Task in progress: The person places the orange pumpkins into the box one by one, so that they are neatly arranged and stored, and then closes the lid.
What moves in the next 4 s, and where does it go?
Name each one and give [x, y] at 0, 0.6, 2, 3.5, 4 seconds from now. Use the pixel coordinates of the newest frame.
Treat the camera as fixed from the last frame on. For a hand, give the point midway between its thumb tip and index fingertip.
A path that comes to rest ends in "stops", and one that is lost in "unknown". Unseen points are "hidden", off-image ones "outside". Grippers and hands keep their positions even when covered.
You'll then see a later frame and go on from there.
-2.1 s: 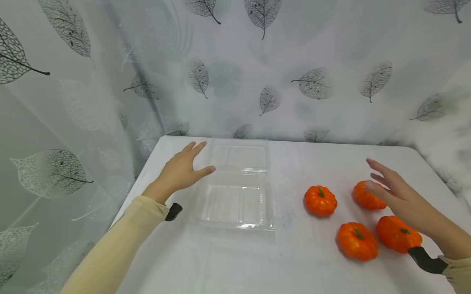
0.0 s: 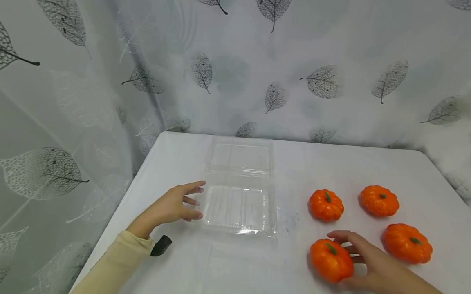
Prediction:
small orange pumpkin: [331, 261] [307, 252] [239, 161] [221, 199] [221, 198]
right hand: [334, 259] [318, 239] [254, 157] [227, 192] [227, 190]

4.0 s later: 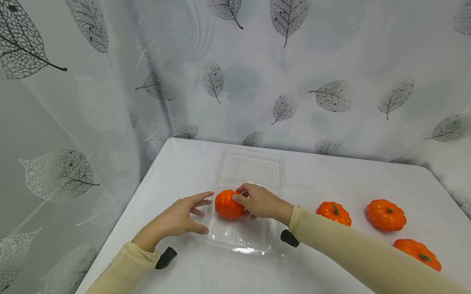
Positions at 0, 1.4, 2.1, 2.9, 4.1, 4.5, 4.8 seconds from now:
right hand: [236, 198] [238, 202] [240, 203] [286, 199] [356, 188] [347, 198] [339, 210]

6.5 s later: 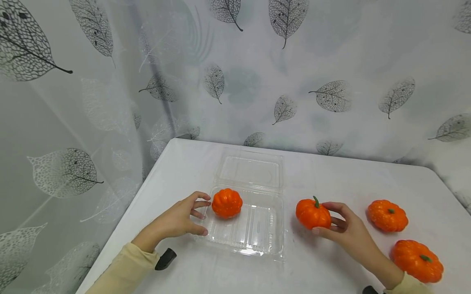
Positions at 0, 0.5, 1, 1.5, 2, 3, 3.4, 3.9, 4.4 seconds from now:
small orange pumpkin: [313, 215] [304, 214] [292, 211] [282, 198] [277, 192] [260, 207] [258, 213] [260, 212] [262, 211]
right hand: [321, 215] [314, 212] [305, 207] [298, 194] [292, 190] [268, 203] [264, 209] [267, 206] [272, 205]

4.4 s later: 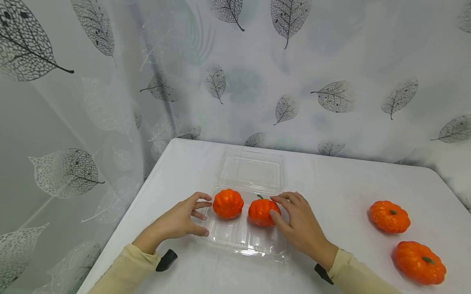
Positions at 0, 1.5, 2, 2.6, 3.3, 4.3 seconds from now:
small orange pumpkin: [419, 262] [419, 262] [419, 262] [419, 262] [421, 262] [384, 251]
right hand: [273, 205] [359, 207] [405, 211] [414, 231] [414, 256] [381, 247]

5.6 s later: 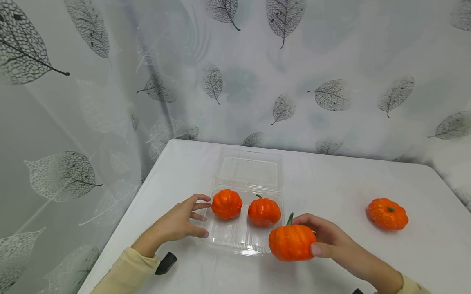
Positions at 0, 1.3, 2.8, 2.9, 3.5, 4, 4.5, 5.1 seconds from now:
small orange pumpkin: [293, 243] [241, 202] [223, 232] stops
right hand: [300, 231] [253, 194] [231, 228] [230, 230] [230, 232] [247, 236] [295, 232] [353, 218]

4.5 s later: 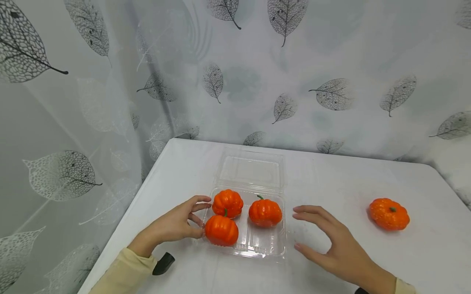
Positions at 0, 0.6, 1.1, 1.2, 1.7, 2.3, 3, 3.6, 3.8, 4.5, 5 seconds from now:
speckled orange pumpkin: [389, 214] [389, 214] [389, 214] [389, 214] [389, 214] [388, 215] [378, 213] [349, 219] [339, 222] [302, 241] [293, 241]
right hand: [296, 232] [355, 218] [381, 201] [383, 201] [387, 209] [389, 215] [381, 211] [354, 217] [343, 218] [311, 231] [302, 228]

